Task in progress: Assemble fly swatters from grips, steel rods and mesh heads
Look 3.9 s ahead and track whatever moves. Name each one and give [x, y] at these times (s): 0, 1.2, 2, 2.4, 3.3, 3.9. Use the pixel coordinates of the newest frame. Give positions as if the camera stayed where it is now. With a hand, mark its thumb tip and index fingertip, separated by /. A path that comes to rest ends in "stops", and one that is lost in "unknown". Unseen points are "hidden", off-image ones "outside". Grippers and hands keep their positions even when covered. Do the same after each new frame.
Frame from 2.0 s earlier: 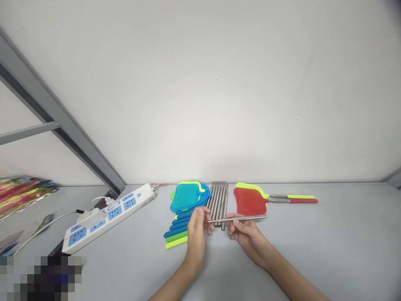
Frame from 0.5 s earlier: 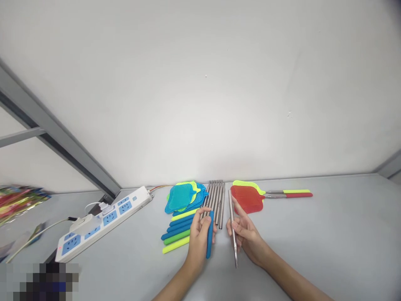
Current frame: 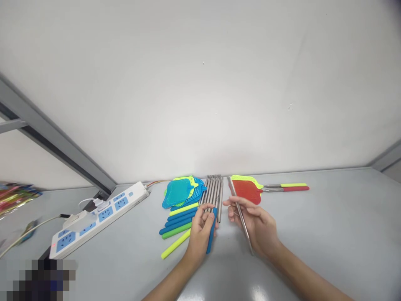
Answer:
steel rod: [241, 217] [250, 197] stops
blue mesh swatter head: [177, 191] [177, 188] [176, 191] [169, 194] stops
left hand: [214, 211]/[214, 207] [196, 201]/[200, 200] [190, 208]/[191, 210] [200, 207]/[201, 208] [221, 212]/[226, 215] [224, 217]/[230, 219]
right hand: [245, 208]/[234, 198] [252, 193]/[244, 196] [249, 193]/[241, 197] [249, 193]/[241, 197] [247, 194]/[242, 200] [244, 196]/[239, 203]

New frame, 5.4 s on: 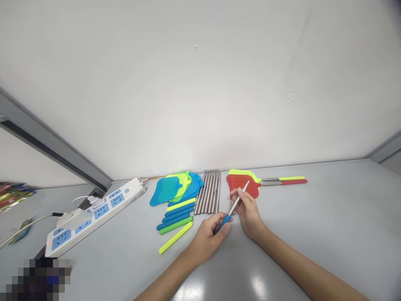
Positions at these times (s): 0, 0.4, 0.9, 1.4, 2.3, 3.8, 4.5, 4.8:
steel rod: [237, 201] [241, 202] [244, 205] [247, 212] [247, 215] [242, 213] [247, 213] [247, 216]
blue grip: [219, 228] [220, 228] [221, 232] [224, 240] [224, 238] [225, 237] [227, 238] [226, 242]
left hand: [231, 224]/[233, 225] [230, 223]/[234, 227] [231, 223]/[231, 237] [232, 229]/[231, 246] [233, 228]/[233, 246] [236, 233]/[236, 240] [237, 232]/[239, 240] [235, 233]/[233, 245]
right hand: [241, 190]/[233, 195] [245, 180]/[246, 191] [252, 179]/[261, 195] [248, 190]/[256, 210] [248, 195]/[252, 215] [243, 194]/[247, 209] [248, 185]/[255, 202] [249, 185]/[252, 201]

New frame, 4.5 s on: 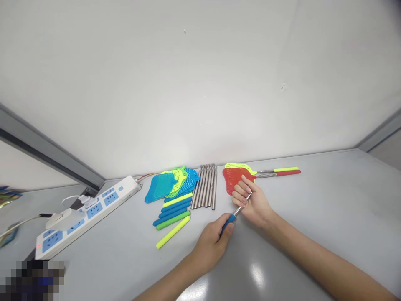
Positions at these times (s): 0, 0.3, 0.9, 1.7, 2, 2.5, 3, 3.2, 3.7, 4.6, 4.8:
steel rod: [242, 204] [242, 207] [244, 209] [245, 210] [241, 205] [238, 195] [233, 195] [228, 197] stops
blue grip: [224, 229] [223, 233] [223, 235] [224, 234] [220, 233] [228, 232] [245, 235] [244, 237] [259, 227] [261, 199] [263, 202]
blue mesh swatter head: [160, 186] [160, 186] [160, 186] [160, 186] [160, 186] [160, 186] [157, 187] [155, 189] [149, 197] [190, 194] [191, 194]
neon yellow mesh swatter head: [177, 178] [177, 178] [177, 178] [177, 178] [177, 178] [177, 178] [177, 178] [177, 178] [170, 181] [165, 186] [168, 184]
left hand: [233, 223]/[235, 231] [232, 224]/[229, 236] [232, 227]/[230, 238] [233, 227]/[230, 239] [230, 223]/[233, 229] [201, 194]/[203, 197] [174, 186]/[177, 180] [174, 186]/[178, 185] [175, 186]/[172, 181] [194, 196]/[187, 181] [197, 196]/[190, 181]
right hand: [243, 177]/[250, 193] [244, 176]/[247, 192] [245, 181]/[250, 199] [245, 183]/[250, 199] [238, 190]/[238, 200] [237, 189]/[229, 194] [234, 191]/[224, 195] [230, 197]/[224, 190] [234, 199]/[224, 195] [229, 199]/[224, 197] [231, 197]/[227, 197]

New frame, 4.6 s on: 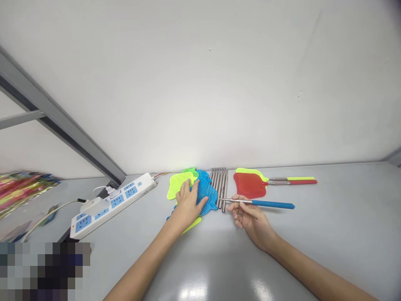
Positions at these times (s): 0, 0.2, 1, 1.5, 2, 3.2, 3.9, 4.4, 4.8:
steel rod: [237, 201] [239, 201] [241, 200] [239, 200] [236, 202] [243, 206] [243, 212] [239, 201] [238, 201]
blue grip: [273, 205] [276, 208] [277, 210] [277, 215] [273, 218] [277, 225] [275, 227] [276, 221] [275, 210]
blue mesh swatter head: [202, 194] [203, 194] [212, 206] [212, 204] [211, 203] [218, 188] [220, 217] [195, 215] [192, 214]
left hand: [205, 196]/[200, 181] [208, 196]/[202, 181] [216, 206]/[211, 183] [216, 215]/[208, 188] [209, 201]/[211, 184] [202, 186]/[205, 181] [244, 231]/[245, 220] [216, 209]/[229, 223] [212, 208]/[226, 221]
right hand: [241, 202]/[235, 199] [243, 200]/[239, 200] [243, 200]/[240, 198] [243, 200]/[237, 198] [240, 202]/[232, 199] [240, 202]/[233, 208] [238, 207]/[237, 222] [243, 199]/[232, 196] [239, 201]/[233, 198]

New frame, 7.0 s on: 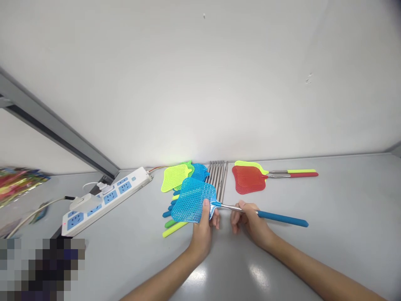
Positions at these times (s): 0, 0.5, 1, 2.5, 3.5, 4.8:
steel rod: [240, 210] [243, 212] [245, 213] [264, 206] [266, 210] [265, 209]
blue grip: [283, 218] [282, 217] [281, 213] [294, 195] [291, 188] [289, 188]
blue mesh swatter head: [193, 201] [194, 209] hidden [225, 223] [232, 241] [232, 240]
left hand: [209, 201]/[213, 216] [217, 207]/[222, 228] unknown
right hand: [239, 201]/[236, 225] [242, 203]/[245, 230] [242, 203]/[244, 231] [264, 189]/[261, 191] [262, 190]/[265, 212] [262, 191]/[263, 212]

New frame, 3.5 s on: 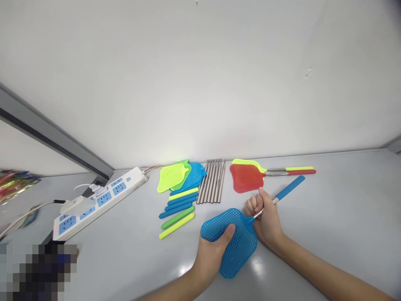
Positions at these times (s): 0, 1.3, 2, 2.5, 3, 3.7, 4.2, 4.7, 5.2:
steel rod: [264, 209] [264, 208] [264, 207] [262, 191] [274, 189] [273, 189] [271, 190] [268, 192] [267, 192]
blue grip: [290, 187] [287, 187] [288, 186] [281, 169] [295, 160] [293, 163] [292, 163] [291, 166] [290, 167]
left hand: [232, 226]/[232, 218] [232, 225]/[233, 218] [230, 225]/[232, 219] [225, 221]/[228, 214] [228, 228]/[236, 218] [231, 228]/[238, 219] [231, 227]/[238, 218] [228, 226]/[232, 214] [224, 221]/[229, 211]
right hand: [261, 189]/[264, 212] [260, 190]/[261, 212] [261, 188]/[262, 208] [258, 173]/[269, 181] [274, 163]/[289, 176] [272, 165]/[287, 180] [271, 166]/[286, 179] [269, 169]/[282, 184] [270, 169]/[280, 186]

